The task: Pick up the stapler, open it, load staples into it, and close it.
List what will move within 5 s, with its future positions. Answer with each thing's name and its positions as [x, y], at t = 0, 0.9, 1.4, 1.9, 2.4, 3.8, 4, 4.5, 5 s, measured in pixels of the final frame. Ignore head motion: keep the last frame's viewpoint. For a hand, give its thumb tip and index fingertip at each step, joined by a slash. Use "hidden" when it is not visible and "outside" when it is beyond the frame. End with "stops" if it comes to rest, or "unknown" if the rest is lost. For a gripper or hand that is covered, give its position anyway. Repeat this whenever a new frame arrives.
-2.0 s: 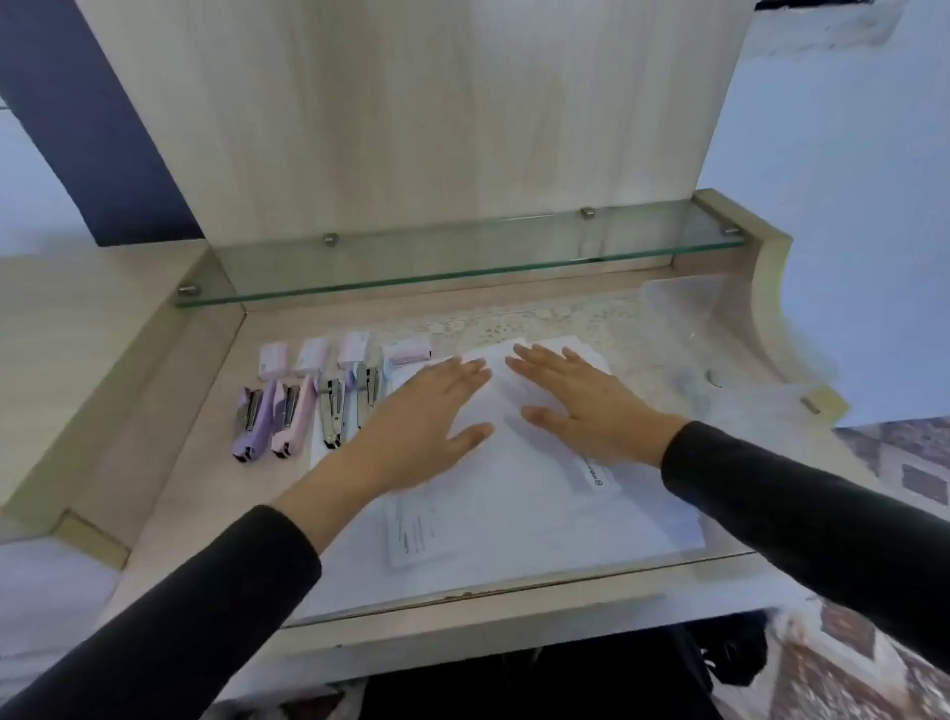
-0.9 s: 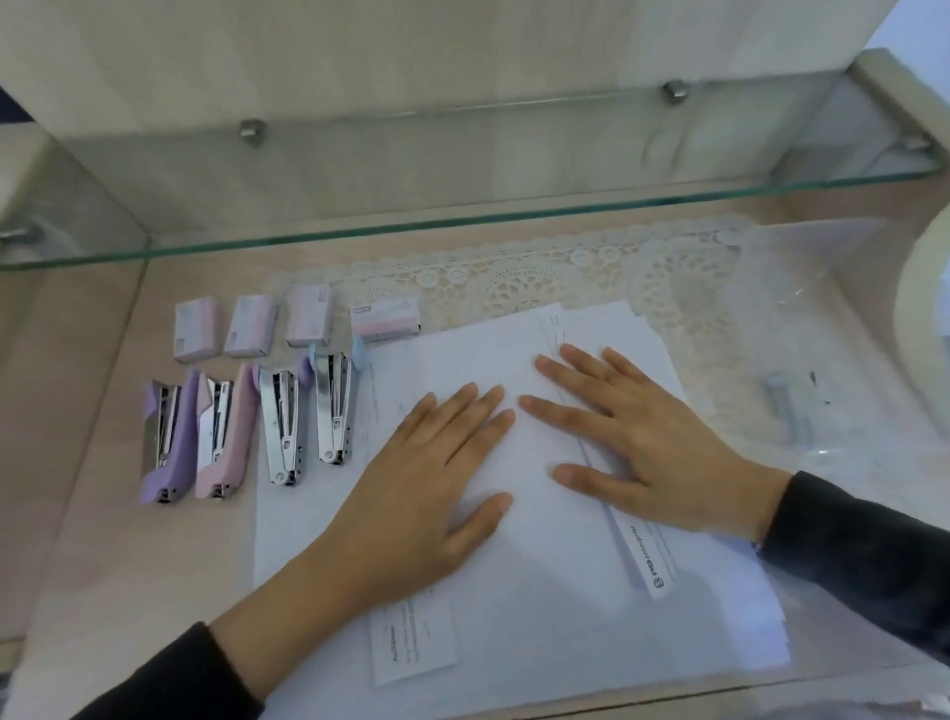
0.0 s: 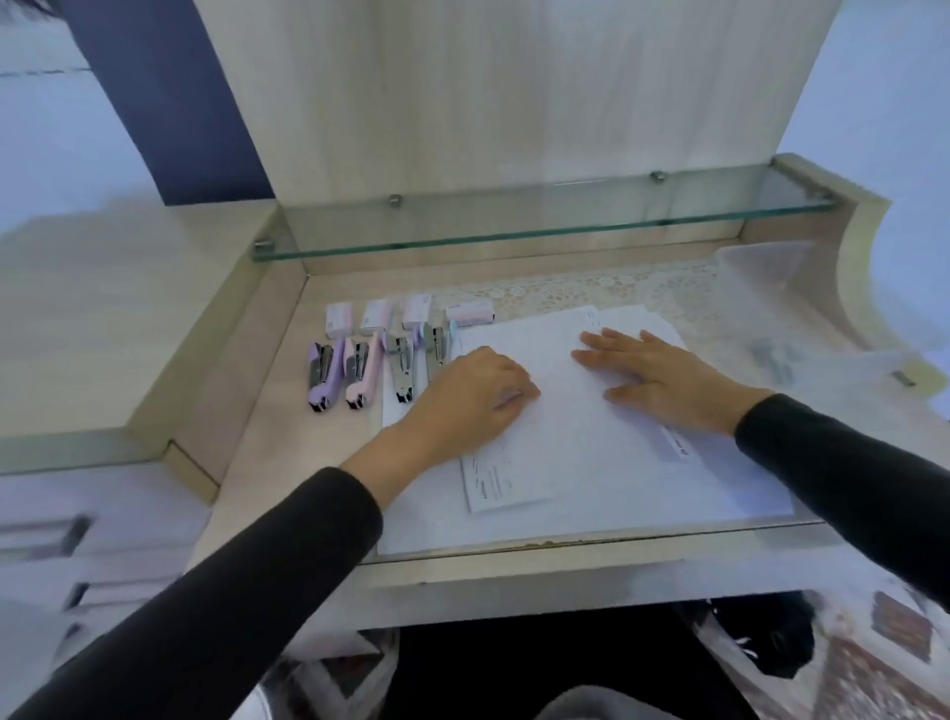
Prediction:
light blue stapler: [436, 347] [457, 324] [503, 354] [537, 346] [543, 350] [527, 385] [522, 393] [536, 388] [543, 394]
left hand: [529, 392]/[540, 378] [449, 331]/[440, 329] [488, 374]/[494, 346] [535, 367]/[529, 339] [550, 335]/[553, 306] [474, 388]/[477, 367] [468, 408]/[477, 384] [470, 387]/[488, 370] [516, 403]/[533, 368]
right hand: [600, 385]/[568, 348] [607, 362]/[575, 332] [609, 381]/[594, 355] [561, 367]/[563, 317] [551, 339]/[557, 329] [613, 384]/[603, 374] [609, 390]/[594, 378] [609, 382]/[603, 376] [608, 392]/[597, 378]

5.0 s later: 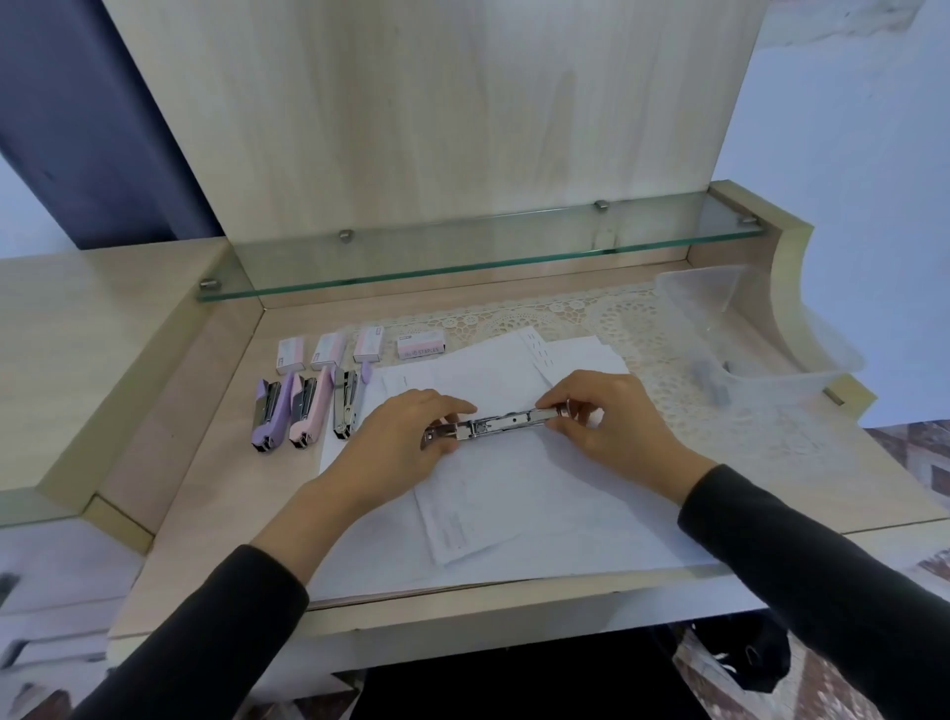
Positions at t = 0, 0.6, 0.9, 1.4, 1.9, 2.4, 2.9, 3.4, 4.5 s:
light blue stapler: [487, 426] [474, 424] [473, 429] [495, 430] [512, 431] [491, 424] [484, 423] [477, 425] [467, 425]
left hand: [461, 436]/[477, 400] [493, 475]/[458, 369] [476, 489]/[469, 383] [479, 440]/[508, 425] [505, 430]/[531, 425] [464, 422]/[482, 408] [465, 428]/[466, 405] [451, 431]/[455, 412] [448, 434]/[450, 414]
right hand: [550, 422]/[539, 408] [530, 415]/[522, 403] [538, 419]/[529, 406] [541, 434]/[528, 415] [537, 431]/[527, 414] [539, 429]/[529, 409] [545, 432]/[527, 406] [542, 432]/[521, 423] [523, 413]/[514, 419]

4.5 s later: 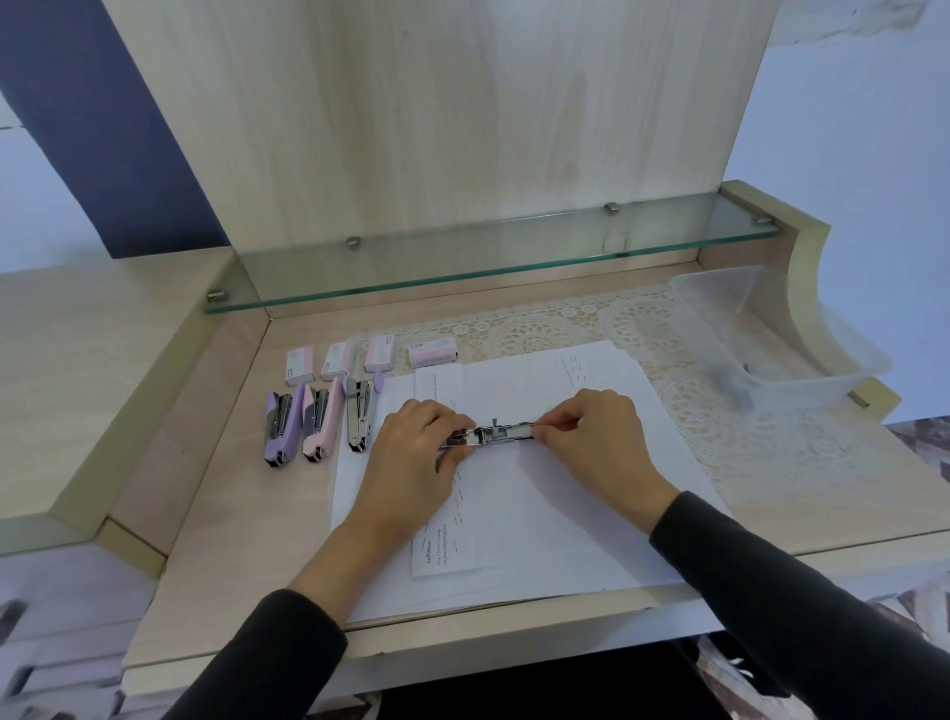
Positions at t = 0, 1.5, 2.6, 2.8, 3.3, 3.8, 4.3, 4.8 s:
short silver staple strip: hidden hidden [579, 365] [646, 320] [775, 323] [761, 345] [747, 366] [747, 366]
left hand: [465, 444]/[466, 424] [463, 444]/[465, 425] [464, 446]/[471, 426] [463, 448]/[470, 426] [465, 451]/[467, 428] [466, 447]/[471, 429] [475, 445]/[477, 427] [438, 348]/[433, 312]
right hand: [542, 422]/[533, 428] [507, 421]/[508, 433] [591, 366]/[597, 365] [654, 321]/[656, 306] [787, 320]/[771, 317] [690, 305]/[680, 304] [538, 429]/[530, 405] [538, 434]/[531, 419]

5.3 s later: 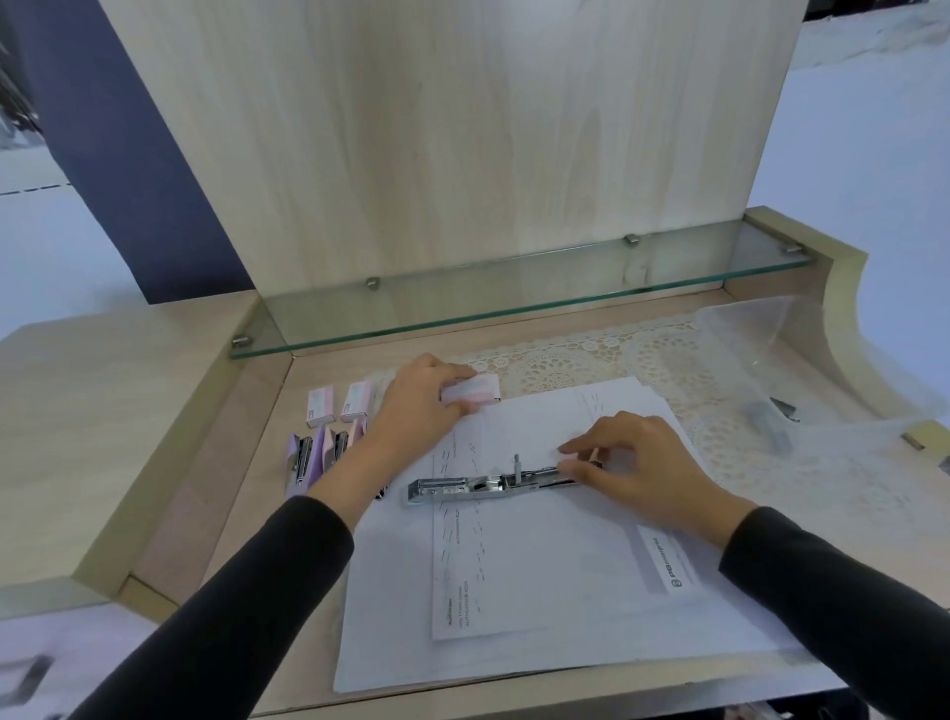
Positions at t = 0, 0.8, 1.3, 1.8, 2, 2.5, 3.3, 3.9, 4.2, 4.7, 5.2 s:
pink and white staple box: [471, 390] [486, 432] stops
left hand: [476, 399]/[471, 364] [491, 437]/[487, 403] [488, 436]/[485, 402] stops
right hand: [551, 461]/[556, 454] [520, 433]/[512, 413] [509, 432]/[491, 422] [524, 421]/[519, 418] [525, 418]/[516, 409] [532, 416]/[523, 423] [516, 432]/[520, 426] [521, 418]/[516, 416] [539, 404]/[535, 405] [536, 416]/[527, 413] [532, 419]/[516, 415]

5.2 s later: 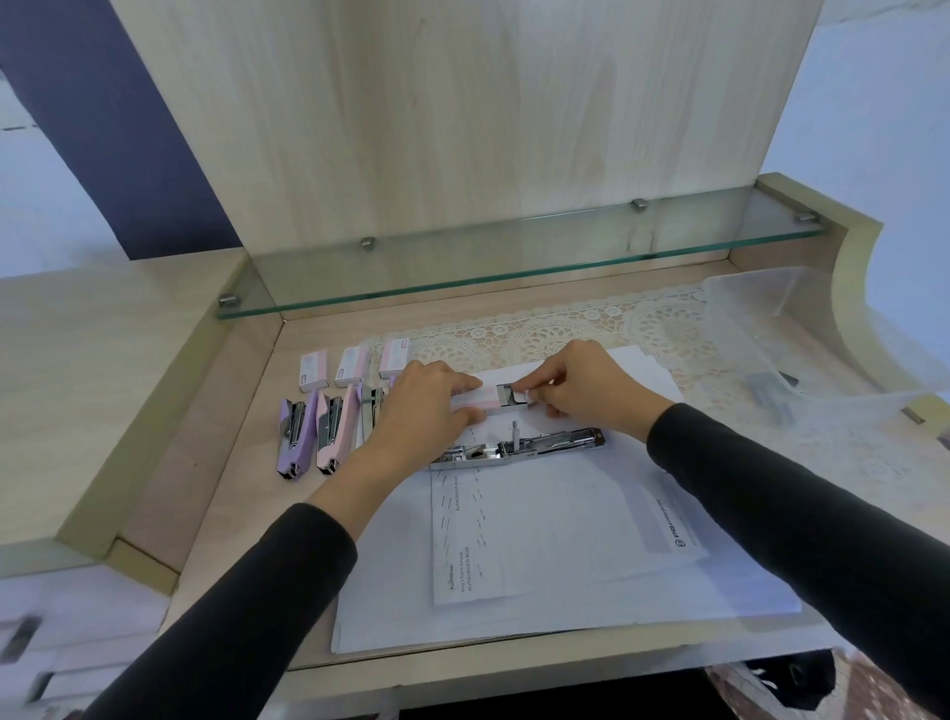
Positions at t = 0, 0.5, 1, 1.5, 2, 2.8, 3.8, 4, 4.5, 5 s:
pink and white staple box: [479, 398] [479, 399] [461, 379] [445, 358] [437, 362] stops
silver staple strip: hidden hidden hidden [530, 389] [549, 392] [554, 430] [540, 437] stops
left hand: [485, 402]/[478, 370] [484, 402]/[477, 370] [466, 382]/[458, 351] [437, 359]/[434, 355] [477, 417]/[489, 395] [508, 460]/[503, 446] stops
right hand: [532, 387]/[516, 383] [514, 387]/[497, 386] [540, 387]/[518, 384] [531, 383]/[524, 382] [569, 393]/[543, 387] [549, 418]/[543, 425] [536, 425]/[533, 425] [540, 436]/[540, 432] [559, 452]/[547, 445] [567, 449]/[554, 443]

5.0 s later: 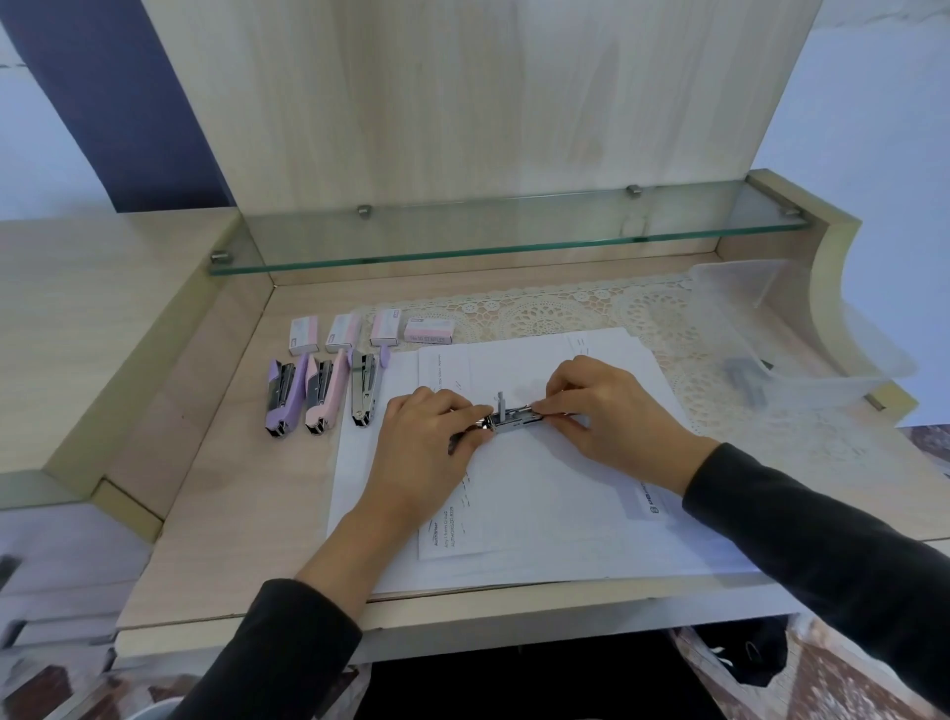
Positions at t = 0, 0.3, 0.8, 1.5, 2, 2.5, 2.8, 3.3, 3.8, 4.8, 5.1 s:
right hand: [552, 420]/[539, 413] [548, 418]/[537, 419] [543, 421]/[535, 424] [551, 403]/[524, 407] [551, 409]/[536, 407] [541, 406]/[523, 400] [534, 417]/[531, 407] [528, 428]/[518, 410] [540, 424]/[519, 414] [541, 423]/[529, 416] [540, 425]/[531, 426]

